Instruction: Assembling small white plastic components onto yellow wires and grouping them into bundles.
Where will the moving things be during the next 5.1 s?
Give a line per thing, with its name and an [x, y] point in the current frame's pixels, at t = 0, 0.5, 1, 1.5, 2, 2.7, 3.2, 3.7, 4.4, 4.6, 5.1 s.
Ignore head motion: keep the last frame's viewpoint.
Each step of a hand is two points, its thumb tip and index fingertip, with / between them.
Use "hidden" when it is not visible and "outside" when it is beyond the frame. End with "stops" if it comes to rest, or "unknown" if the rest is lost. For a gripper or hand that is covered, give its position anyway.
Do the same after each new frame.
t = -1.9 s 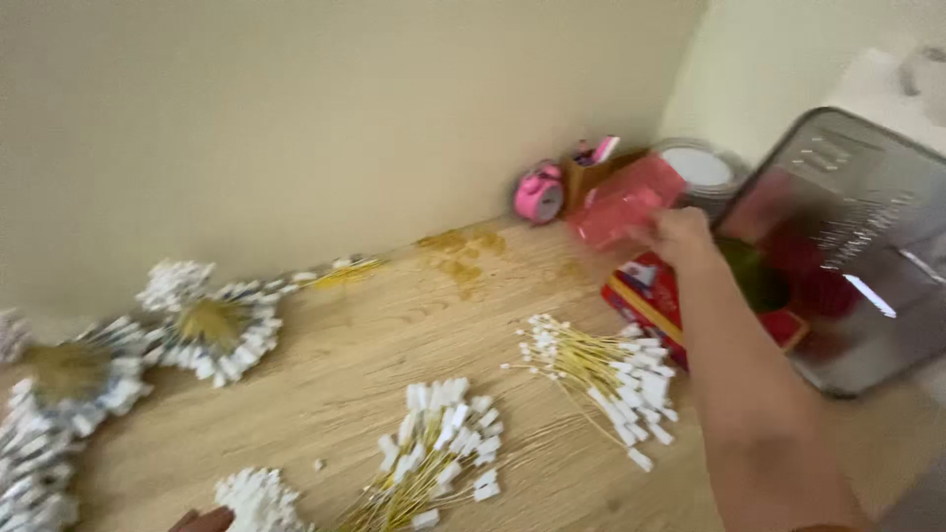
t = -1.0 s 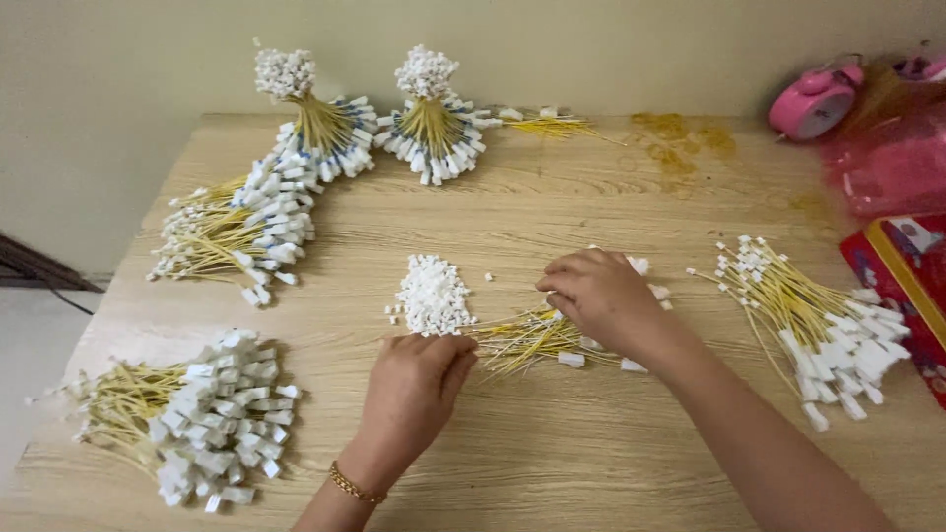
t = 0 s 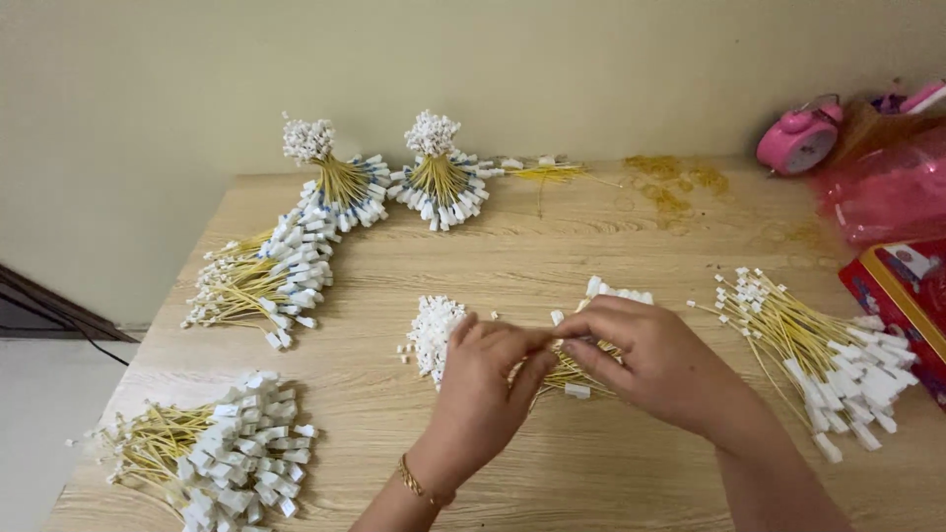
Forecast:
yellow wire with white plug: [559, 343] [547, 333] [536, 344] [545, 339] [541, 354] [541, 352] [546, 352] [556, 356] [568, 398] [542, 477] [553, 453]
yellow wire with white plug: hidden hidden hidden hidden hidden hidden hidden hidden [523, 374] [523, 374] [537, 352]
left hand: [546, 358]/[541, 332] [513, 349]/[516, 349] [506, 352]/[516, 344] [481, 346]/[482, 339] [451, 395]/[434, 393] [507, 362]/[504, 351] [498, 356]/[504, 343] [501, 359]/[509, 346] [497, 393]/[504, 384] [490, 443]/[495, 433] [486, 434]/[486, 419]
right hand: [572, 349]/[565, 330] [561, 336]/[556, 316] [532, 344]/[533, 343] [529, 344]/[532, 340] [518, 361]/[523, 360] [530, 358]/[534, 365] [537, 353]/[541, 361] [532, 360]/[539, 357] [554, 364]/[561, 365] [579, 390]/[588, 383] [587, 366]/[591, 350]

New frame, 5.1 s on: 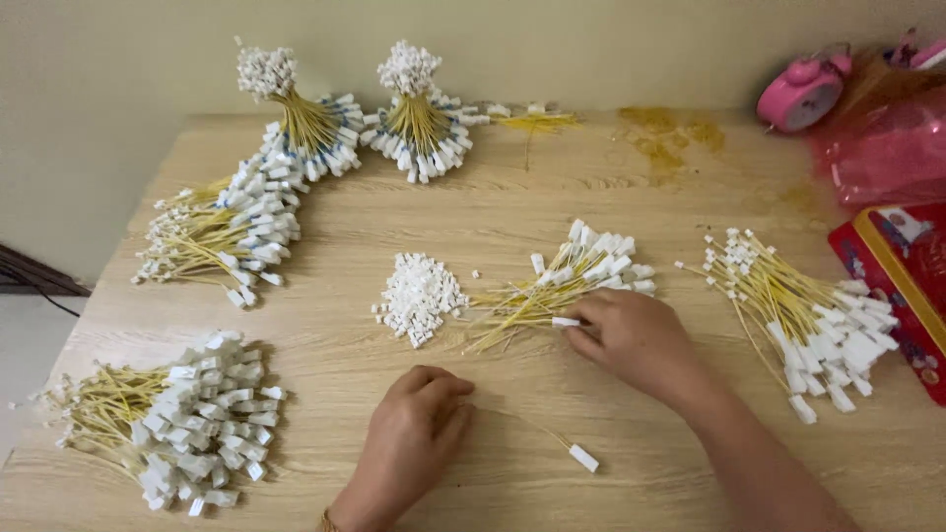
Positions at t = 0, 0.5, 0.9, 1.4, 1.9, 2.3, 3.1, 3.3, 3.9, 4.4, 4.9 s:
yellow wire with white plug: [517, 322] [568, 355] [572, 329] [514, 349] [510, 345] [514, 348] [524, 346] [524, 345] [549, 323] [559, 325] [541, 346]
left hand: [465, 406]/[465, 391] [556, 361]/[551, 351] [507, 348]/[504, 348] [499, 353]/[506, 354] [483, 345]/[494, 349] [487, 355]/[487, 347] [466, 340]/[487, 349] [469, 339]/[489, 351] [460, 280]/[457, 276] [473, 290]/[470, 286] [493, 353]/[499, 338]
right hand: [568, 336]/[573, 320] [614, 361]/[615, 338] [646, 316]/[655, 294] [513, 353]/[513, 343] [504, 346]/[504, 338] [507, 344]/[510, 346] [507, 345]/[508, 347] [507, 344]/[508, 348] [530, 326]/[530, 326] [537, 327]/[539, 330] [527, 347]/[530, 352]

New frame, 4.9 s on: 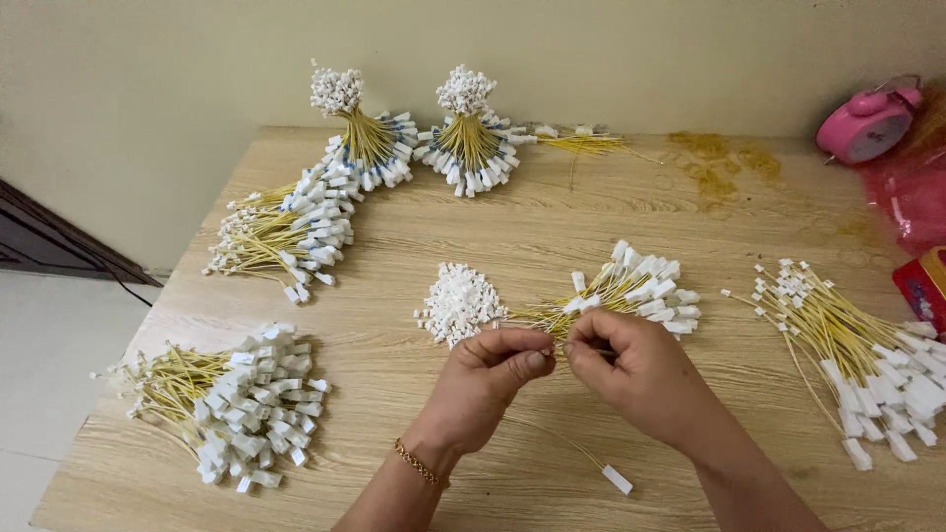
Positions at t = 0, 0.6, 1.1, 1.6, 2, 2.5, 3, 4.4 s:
yellow wire with white plug: [591, 350] [597, 356] [592, 360] [565, 414] stops
yellow wire with white plug: hidden hidden hidden [607, 356] [612, 359] [635, 335] [652, 338] [573, 357]
left hand: [537, 356]/[543, 342] [534, 358]/[541, 346] [539, 362]/[545, 350] [507, 401]/[512, 390] [529, 388]/[530, 373] [570, 333]/[566, 335] [592, 349]/[596, 305] [527, 363]/[538, 356]
right hand: [572, 353]/[575, 357] [571, 359]/[573, 362] [564, 364]/[573, 360] [609, 333]/[615, 334] [646, 386]/[652, 363] [692, 352]/[698, 338] [693, 369]/[696, 330] [561, 359]/[562, 357]

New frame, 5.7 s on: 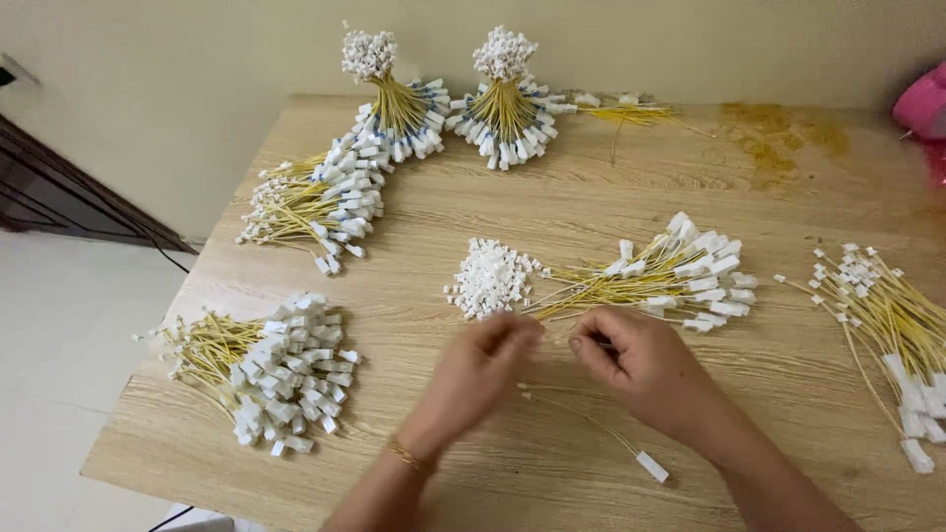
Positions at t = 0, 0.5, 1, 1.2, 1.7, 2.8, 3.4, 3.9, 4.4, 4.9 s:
yellow wire with white plug: [597, 341] [601, 352] [610, 344] [612, 342] [619, 345] [630, 349] [617, 355] [610, 372] stops
yellow wire with white plug: hidden hidden hidden hidden hidden hidden hidden [595, 280] [650, 302] [651, 334]
tiny white plastic connector: hidden hidden hidden [567, 331] [579, 337] [577, 345] hidden hidden hidden [549, 376]
left hand: [519, 332]/[525, 328] [494, 329]/[484, 322] [530, 323]/[531, 322] [557, 331]/[571, 328] [571, 339]/[583, 344] [560, 334]/[582, 339] [567, 346]/[580, 348] [560, 342]/[558, 322] [634, 317]/[628, 294] [566, 343]/[568, 341]
right hand: [578, 343]/[585, 341] [577, 353]/[575, 352] [586, 345]/[586, 352] [595, 344]/[595, 353] [598, 343]/[602, 351] [595, 351]/[604, 348] [583, 353]/[591, 357] [626, 269]/[622, 255] [665, 319]/[668, 295] [737, 341]/[728, 323]

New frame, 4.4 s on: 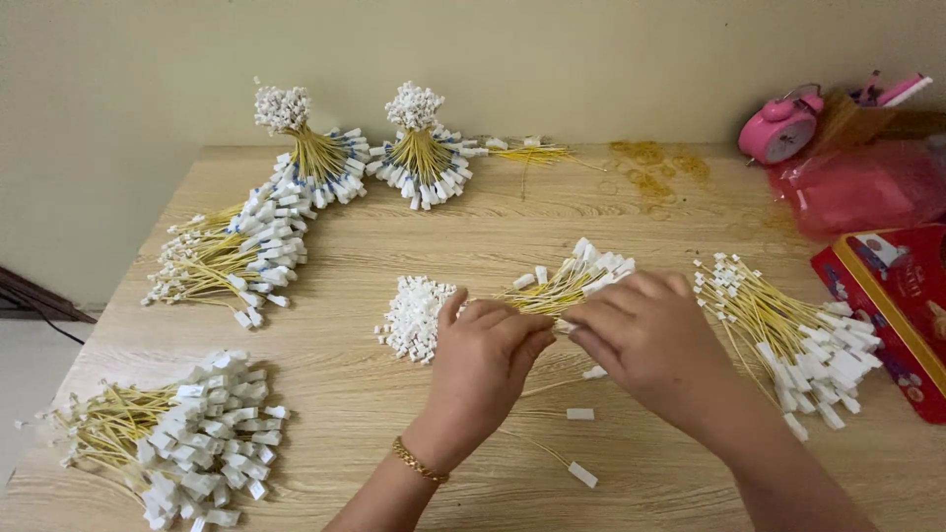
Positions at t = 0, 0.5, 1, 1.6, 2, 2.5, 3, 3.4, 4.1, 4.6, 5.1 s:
yellow wire with white plug: [559, 324] [564, 353] [573, 372] [532, 373] [539, 371] [523, 371] [531, 361] [542, 361] [546, 368] stops
left hand: [547, 339]/[540, 318] [491, 371]/[494, 369] [552, 383]/[550, 371] [505, 379]/[507, 381] [493, 376]/[508, 372] [487, 366]/[490, 365] [381, 328]/[375, 325] [399, 333]/[393, 328] [501, 378]/[507, 365] stops
right hand: [573, 337]/[574, 315] [634, 350]/[626, 334] [573, 381]/[567, 361] [530, 386]/[529, 363] [526, 375]/[526, 373] [521, 373]/[522, 370] [518, 363]/[520, 365] [524, 362]/[527, 370] [524, 371]/[530, 374] stops

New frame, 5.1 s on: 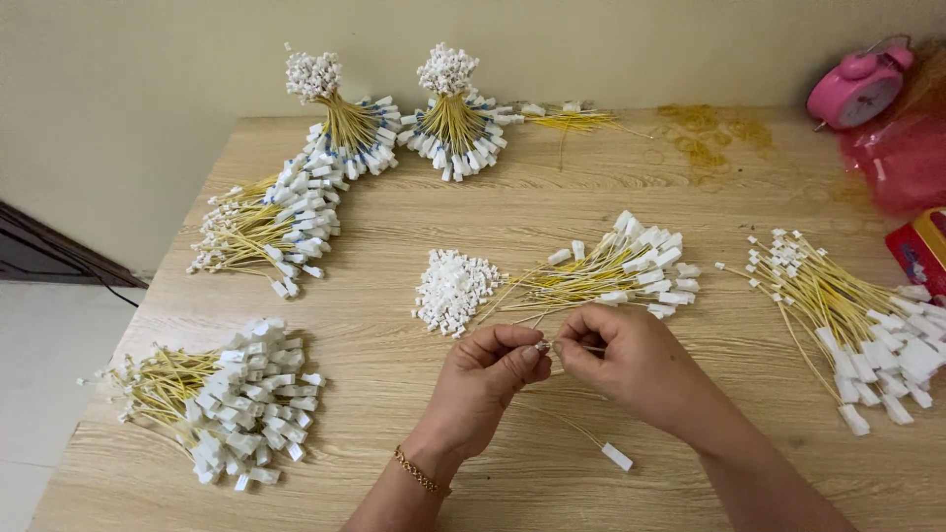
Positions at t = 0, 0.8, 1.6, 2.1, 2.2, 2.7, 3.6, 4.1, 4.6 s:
yellow wire with white plug: [588, 347] [563, 354] [568, 370] stops
yellow wire with white plug: hidden hidden [574, 285] [585, 324] [589, 321] [564, 329] [558, 330] [569, 332] [575, 337]
tiny white plastic connector: [542, 346] hidden hidden hidden hidden hidden hidden [511, 381] [511, 381]
left hand: [531, 351]/[537, 341] [521, 358]/[527, 350] [558, 299]/[556, 280] [517, 334]/[517, 333] [521, 333]/[520, 332] [507, 332]/[520, 326] [509, 330]/[517, 326] [426, 313]/[412, 295] [416, 309]/[412, 302]
right hand: [561, 352]/[564, 350] [547, 312]/[559, 313] [597, 305]/[580, 286] [661, 332]/[664, 304] [627, 340]/[629, 311] [542, 336]/[545, 333] [541, 334]/[543, 335] [543, 337]/[549, 341] [550, 339]/[550, 344]

